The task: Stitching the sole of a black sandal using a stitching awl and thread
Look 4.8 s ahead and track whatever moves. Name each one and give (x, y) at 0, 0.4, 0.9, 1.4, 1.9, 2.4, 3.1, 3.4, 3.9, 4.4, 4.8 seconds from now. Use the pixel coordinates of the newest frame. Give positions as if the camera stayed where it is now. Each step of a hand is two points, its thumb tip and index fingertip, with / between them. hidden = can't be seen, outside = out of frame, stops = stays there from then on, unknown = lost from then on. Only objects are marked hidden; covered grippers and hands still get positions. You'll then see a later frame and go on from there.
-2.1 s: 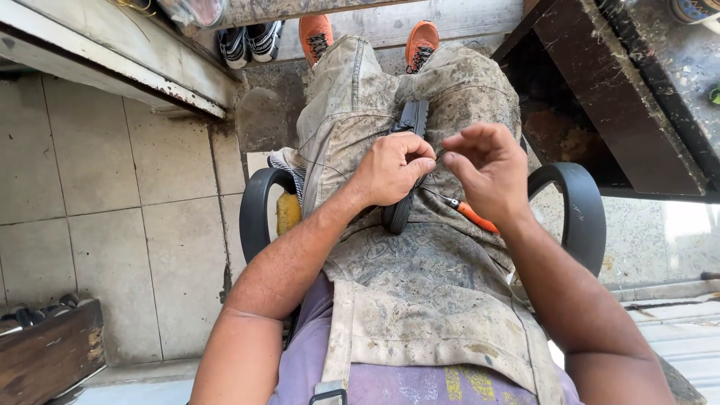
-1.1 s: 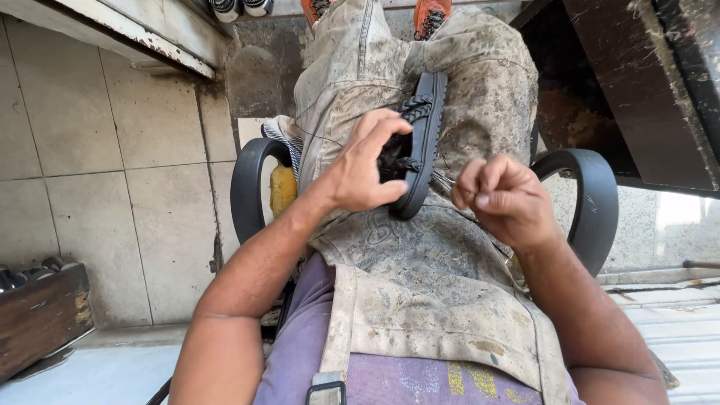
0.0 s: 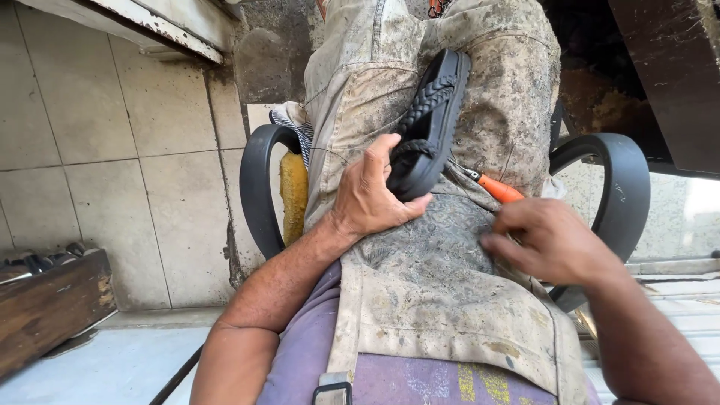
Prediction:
black sandal with braided straps: (430, 124) (429, 113) (416, 105) (419, 112) (423, 128) (423, 128) (419, 118) (417, 115) (426, 113) (426, 114) (437, 118)
orange-handled stitching awl: (489, 185) (489, 185) (489, 185) (489, 185) (489, 185) (489, 185) (487, 190) (518, 218) (477, 189) (479, 191) (497, 219)
thin black thread: (464, 208) (468, 209) (495, 79) (441, 150) (307, 166) (248, 189) (332, 137) stops
left hand: (425, 199)/(394, 137) (418, 172)/(399, 143) (394, 139)/(375, 124) (405, 161)/(387, 142) (194, 148)/(173, 129) (28, 228)/(10, 225) (434, 182)/(402, 110) (398, 178)/(388, 120) (398, 183)/(384, 124) (401, 192)/(388, 127) (404, 197)/(416, 126)
right hand: (482, 243)/(495, 246) (508, 271)/(488, 258) (534, 103)/(522, 125) (451, 146)/(451, 148) (471, 194)/(481, 196) (441, 195)/(448, 207) (489, 210)/(493, 178) (539, 249)/(523, 215) (481, 219)/(473, 187) (483, 222)/(472, 191) (508, 251)/(494, 213)

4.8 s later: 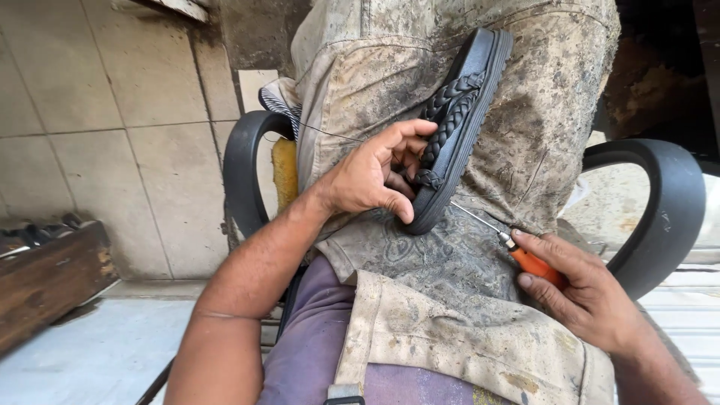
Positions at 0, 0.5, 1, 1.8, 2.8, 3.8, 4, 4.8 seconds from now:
black sandal with braided straps: (458, 129) (452, 122) (441, 112) (438, 113) (444, 126) (450, 140) (448, 142) (443, 144)
orange-handled stitching awl: (520, 254) (495, 236) (479, 221) (462, 210) hidden hidden hidden hidden
thin black thread: (335, 134) (335, 134) (335, 134) (335, 134) (335, 134) (331, 155) (328, 159) (310, 189)
left hand: (411, 219)/(430, 129) (418, 213)/(445, 137) (412, 214)/(445, 136) (410, 213)/(444, 134) (432, 217)/(418, 129) (418, 189)/(425, 179) (422, 198)/(435, 176) (430, 234)/(420, 180)
right hand: (526, 281)/(514, 234) (529, 264)/(520, 230) (519, 249)/(513, 220) (507, 237)/(500, 211) (473, 204)/(477, 183) (466, 200)/(470, 193) (465, 199)/(468, 193) (452, 196)/(485, 212)

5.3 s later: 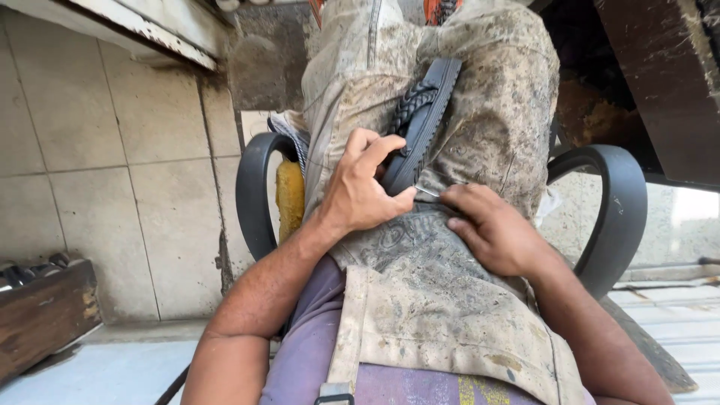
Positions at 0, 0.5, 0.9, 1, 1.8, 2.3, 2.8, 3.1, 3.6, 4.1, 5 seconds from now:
black sandal with braided straps: (422, 126) (414, 126) (420, 121) (420, 121) (420, 121) (431, 130) (431, 131) (440, 133) (444, 148) stops
orange-handled stitching awl: (441, 198) (456, 223) stops
thin black thread: (324, 166) (437, 170) (428, 170) (429, 169) (424, 167) (441, 210) (334, 174) (469, 190) (486, 150) (496, 194) (370, 205)
left hand: (411, 191)/(404, 141) (401, 185)/(388, 138) (424, 177)/(421, 154) (428, 166)/(427, 162) (412, 156)/(410, 159) (423, 197)/(417, 156) (421, 196)/(410, 157) (447, 199)/(437, 139) (484, 117)/(487, 120) (426, 154)/(409, 120) (337, 219)/(310, 243)
right hand: (453, 222)/(442, 200) (442, 171)/(461, 163) (450, 157)/(469, 143) (451, 156)/(472, 141) (439, 164)/(456, 143) (453, 247)/(463, 235) (445, 171)/(448, 172) (488, 198)/(484, 205) (479, 167)/(474, 169) (484, 216)/(479, 216) (467, 198)/(472, 195)

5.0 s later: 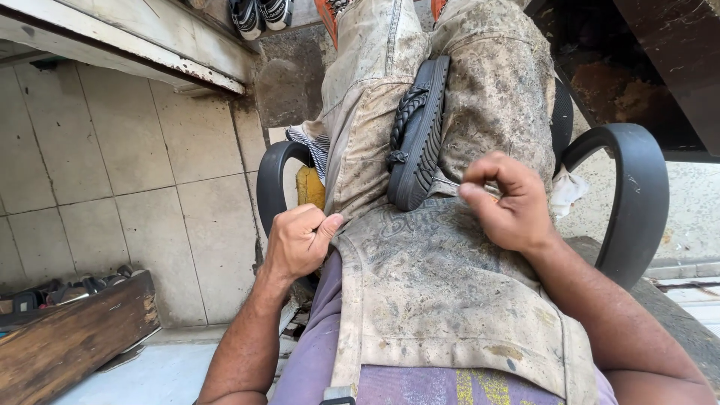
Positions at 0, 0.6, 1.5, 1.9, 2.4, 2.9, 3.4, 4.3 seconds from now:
thin black thread: (360, 197) (333, 190) (386, 180) (377, 192) (367, 195) (390, 173) (392, 180) hidden
left hand: (339, 215)/(316, 239) (275, 205)/(259, 237) (361, 173)/(360, 203) (359, 197)/(354, 231) (335, 204)/(336, 233) (387, 178)/(382, 178) (353, 179)/(362, 205) (357, 161)/(354, 188)
right hand: (459, 186)/(464, 182) (427, 184)/(432, 188) (407, 202)/(459, 201) (406, 208)/(455, 198) (401, 205)/(433, 190) (460, 166)/(462, 192) (402, 190)/(442, 167) (406, 197)/(443, 173)

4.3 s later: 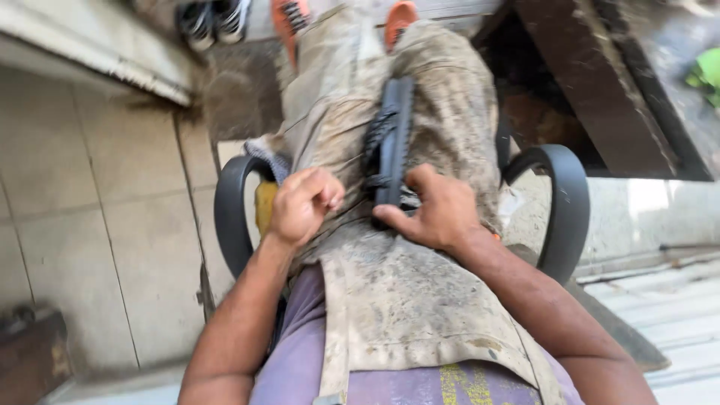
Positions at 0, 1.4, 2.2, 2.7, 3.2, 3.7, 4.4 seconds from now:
thin black thread: hidden (353, 202) (361, 195) (344, 190) (340, 181) (361, 183) (357, 167)
left hand: (329, 172)/(326, 199) (337, 207)/(335, 236) (345, 185)/(345, 217) (309, 153)/(308, 186) (305, 133)/(303, 161) (342, 151)/(346, 179) (386, 205)/(356, 168)
right hand: (376, 208)/(409, 186) (385, 212)/(409, 195) (396, 213)/(434, 185) (389, 214)/(405, 185) (382, 215)/(399, 188) (395, 221)/(436, 213) (423, 203)/(430, 196)

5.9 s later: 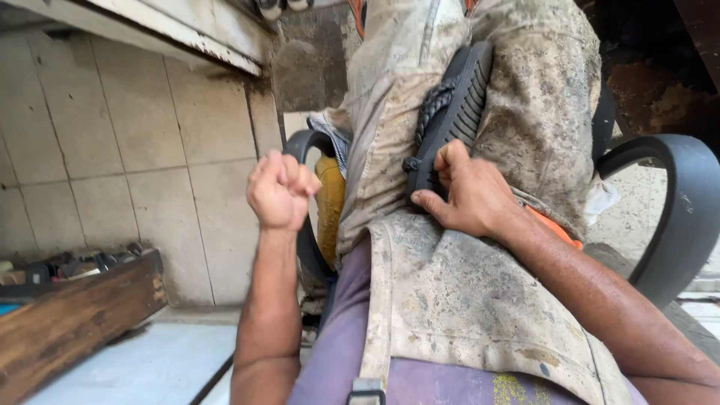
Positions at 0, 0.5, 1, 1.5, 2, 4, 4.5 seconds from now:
black sandal with braided straps: (451, 118) (455, 122) (459, 123) (482, 129) (498, 144) (481, 83) (497, 83)
thin black thread: (360, 171) (392, 173) (397, 164) hidden hidden hidden hidden
left hand: (274, 154)/(277, 184) (349, 138)/(346, 163) (361, 135)/(365, 151) (223, 206)/(238, 193) (442, 159)/(482, 153) (540, 100)/(527, 68) (524, 68)/(521, 71)
right hand: (416, 198)/(440, 168) (427, 204)/(473, 192) (437, 210)/(492, 196) (506, 216)/(498, 213) outside outside outside

